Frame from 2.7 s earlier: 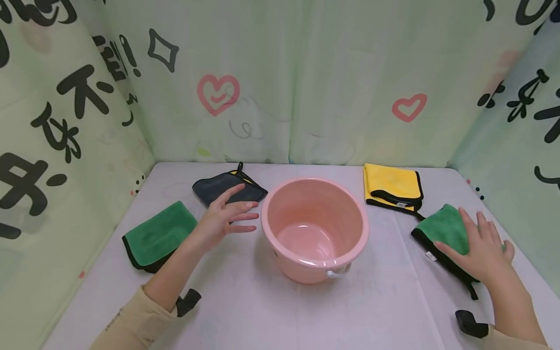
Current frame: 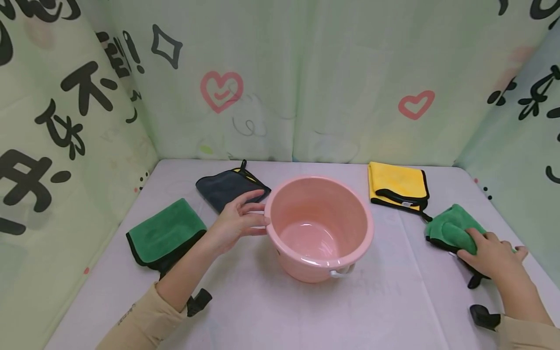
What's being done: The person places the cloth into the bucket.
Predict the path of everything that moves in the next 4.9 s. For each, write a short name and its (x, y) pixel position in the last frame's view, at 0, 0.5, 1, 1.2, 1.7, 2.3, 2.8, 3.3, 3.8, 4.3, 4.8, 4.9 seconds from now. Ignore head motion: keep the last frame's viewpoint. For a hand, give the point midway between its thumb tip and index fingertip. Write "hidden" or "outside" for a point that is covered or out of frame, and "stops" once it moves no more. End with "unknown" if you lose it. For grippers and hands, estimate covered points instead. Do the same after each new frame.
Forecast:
green cloth with black trim: (458, 233) (459, 231) (459, 227) (460, 219) (446, 195) (398, 173) (350, 181) (317, 201) (306, 209) (300, 215) (298, 222) (298, 223)
right hand: (469, 240) (470, 238) (476, 234) (476, 229) (460, 207) (413, 185) (368, 191) (332, 211) (318, 225) (310, 227) (311, 231) (311, 233)

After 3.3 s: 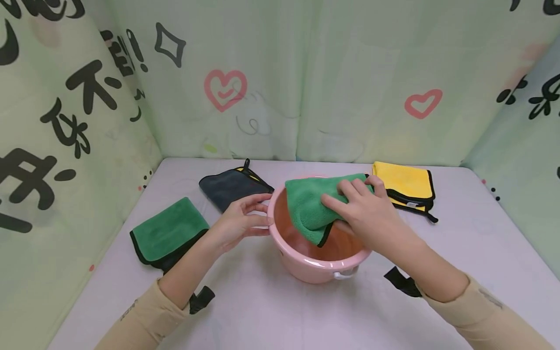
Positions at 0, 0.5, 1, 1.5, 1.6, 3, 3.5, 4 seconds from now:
green cloth with black trim: (321, 204) (310, 212) (303, 217) (302, 224) (302, 225) (315, 232) stops
right hand: (336, 212) (321, 225) (313, 227) (315, 232) (314, 234) (313, 236) (358, 169) (400, 161)

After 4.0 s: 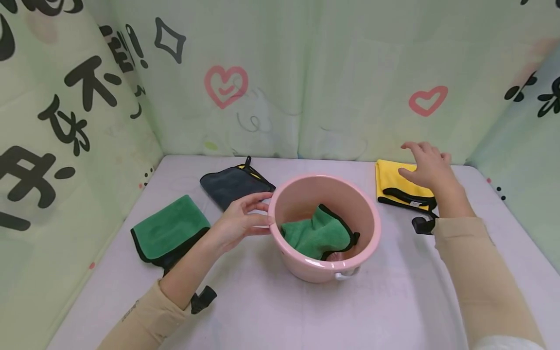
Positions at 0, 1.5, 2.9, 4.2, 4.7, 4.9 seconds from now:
yellow cloth with black trim: (403, 185) (404, 183) (403, 180) (392, 150) (374, 156) (359, 169)
right hand: (404, 160) (410, 190) (411, 190) (408, 162) (407, 167) (396, 178)

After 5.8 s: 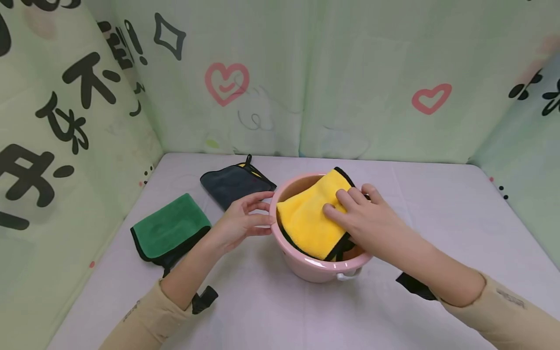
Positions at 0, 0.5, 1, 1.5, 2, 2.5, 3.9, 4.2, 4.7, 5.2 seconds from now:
yellow cloth with black trim: (317, 214) (307, 216) (307, 222) (307, 224) (307, 224) (314, 225) stops
left hand: (284, 205) (283, 204) (284, 204) (284, 204) (283, 205) (283, 205) (283, 204) (283, 205) (283, 206) (253, 201)
right hand: (341, 230) (323, 236) (319, 233) (322, 236) (323, 238) (328, 213) (384, 208) stops

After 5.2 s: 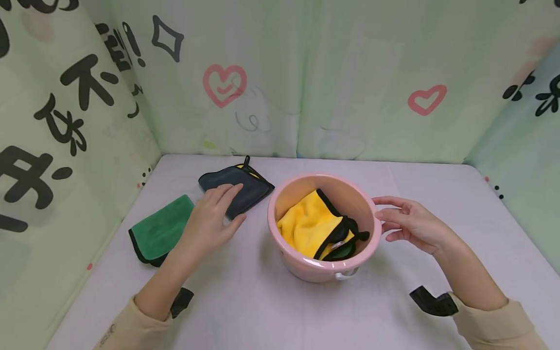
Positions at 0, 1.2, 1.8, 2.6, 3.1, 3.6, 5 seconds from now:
green cloth with black trim: (163, 230) (163, 230) (163, 230) (174, 229) (175, 229) (176, 226) (184, 204)
left hand: (251, 201) (183, 226) (174, 238) (176, 240) (179, 238) (179, 235) (177, 214)

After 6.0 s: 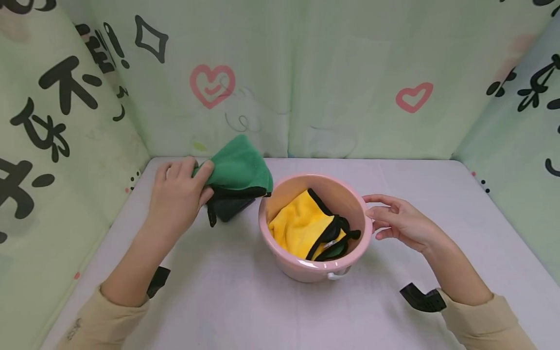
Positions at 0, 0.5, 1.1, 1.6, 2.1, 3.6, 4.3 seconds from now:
green cloth with black trim: (234, 170) (287, 181) (322, 215) (324, 220) (328, 225) (325, 229) (318, 227)
left hand: (221, 178) (270, 183) (309, 203) (320, 211) (324, 217) (325, 228) (269, 164)

